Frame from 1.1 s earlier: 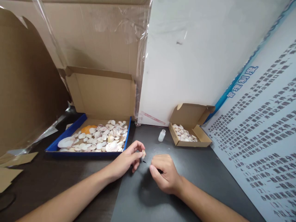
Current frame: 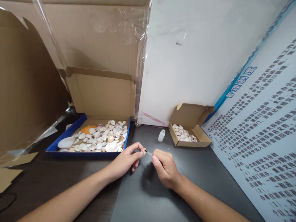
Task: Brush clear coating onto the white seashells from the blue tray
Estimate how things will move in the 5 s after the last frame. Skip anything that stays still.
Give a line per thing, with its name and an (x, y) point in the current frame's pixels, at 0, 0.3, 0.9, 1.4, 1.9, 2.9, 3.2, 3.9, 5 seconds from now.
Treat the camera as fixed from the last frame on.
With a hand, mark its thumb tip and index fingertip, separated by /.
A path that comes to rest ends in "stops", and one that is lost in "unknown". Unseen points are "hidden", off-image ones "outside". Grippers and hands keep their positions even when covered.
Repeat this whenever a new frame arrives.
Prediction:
small white seashell: (144, 152) (144, 151) (143, 151) (142, 151) (146, 150) (147, 146) stops
small brush with black cap handle: (151, 155) (152, 154) (152, 154) (151, 158) (154, 152) (155, 148) (152, 151) (152, 150) (155, 150)
left hand: (145, 151)/(142, 155) (146, 151)/(142, 155) (146, 151)/(141, 154) (145, 151)/(141, 154) (146, 150)/(143, 152) (146, 147)/(144, 149) stops
right hand: (153, 157)/(160, 167) (153, 155)/(160, 165) (152, 156)/(159, 165) (151, 160)/(157, 167) (154, 155)/(160, 163) (156, 154)/(157, 159) (158, 161)/(156, 162) (156, 160)/(154, 162) (157, 160)/(157, 162)

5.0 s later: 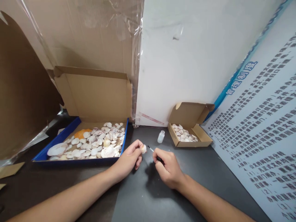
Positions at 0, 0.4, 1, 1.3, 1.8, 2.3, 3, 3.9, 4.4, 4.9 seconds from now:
small brush with black cap handle: (154, 153) (152, 156) (151, 156) (151, 156) (151, 155) (151, 155) (147, 157) (146, 160) (149, 162) (145, 164)
right hand: (157, 164)/(157, 167) (156, 166)/(156, 168) (156, 166)/(156, 168) (156, 165)/(156, 167) (155, 165)/(154, 167) (154, 166)/(154, 167) (153, 171)/(149, 170) (150, 178)/(148, 179) (148, 180)/(147, 179) (145, 182)/(148, 183)

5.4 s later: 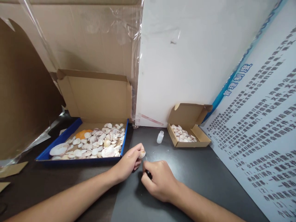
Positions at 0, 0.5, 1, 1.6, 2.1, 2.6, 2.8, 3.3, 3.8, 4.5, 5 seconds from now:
small brush with black cap handle: (144, 165) (146, 161) (146, 161) (146, 163) (147, 161) (149, 160) (148, 159) (149, 158) (148, 160) (151, 158) (150, 157)
right hand: (145, 175)/(147, 178) (144, 174)/(147, 177) (145, 174)/(147, 177) (145, 178)/(147, 181) (146, 179)/(149, 180) (147, 176)/(150, 179) (147, 176)/(151, 179) (148, 174)/(153, 178) (146, 170)/(155, 176) (147, 167)/(156, 175) (146, 167)/(156, 176)

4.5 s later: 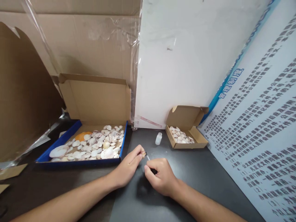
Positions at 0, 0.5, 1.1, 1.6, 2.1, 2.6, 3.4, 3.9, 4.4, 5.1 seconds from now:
small brush with black cap handle: (149, 159) (148, 159) (142, 160) (146, 163) (147, 162) (149, 160) (146, 163) (145, 169) (148, 162) (148, 162)
right hand: (145, 168)/(154, 176) (144, 169)/(154, 177) (143, 163)/(142, 167) (141, 170)/(146, 179) (143, 175)/(144, 178) (146, 178)/(143, 175) (146, 182)/(145, 182) (144, 174)/(151, 183) stops

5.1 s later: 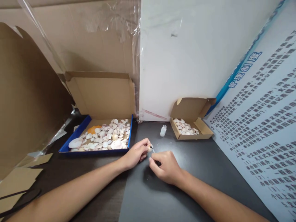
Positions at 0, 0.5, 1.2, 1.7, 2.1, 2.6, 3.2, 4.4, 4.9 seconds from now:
right hand: (151, 161)/(159, 169) (151, 160)/(158, 169) (152, 158)/(163, 166) (152, 158)/(162, 166) (151, 157)/(161, 166) (150, 159)/(159, 167) (150, 157)/(161, 165) (154, 163)/(152, 163) (155, 166)/(153, 166)

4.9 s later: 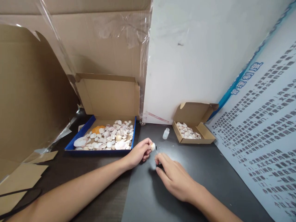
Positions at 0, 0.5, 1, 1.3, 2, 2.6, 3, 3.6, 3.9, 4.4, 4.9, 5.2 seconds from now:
small brush with black cap handle: (157, 154) (153, 161) (157, 156) (158, 156) (158, 156) (159, 155) (158, 157) (158, 159) (159, 159) (157, 164) (160, 160) (159, 160)
right hand: (159, 168)/(157, 168) (159, 169)/(155, 172) (161, 162)/(159, 165) (161, 164)/(159, 165) (160, 164)/(158, 166) (163, 162)/(159, 164) (163, 168)/(159, 166) (163, 169)/(158, 166) (163, 169)/(159, 167) (162, 172)/(157, 170) (163, 169)/(158, 165) (163, 169)/(158, 165)

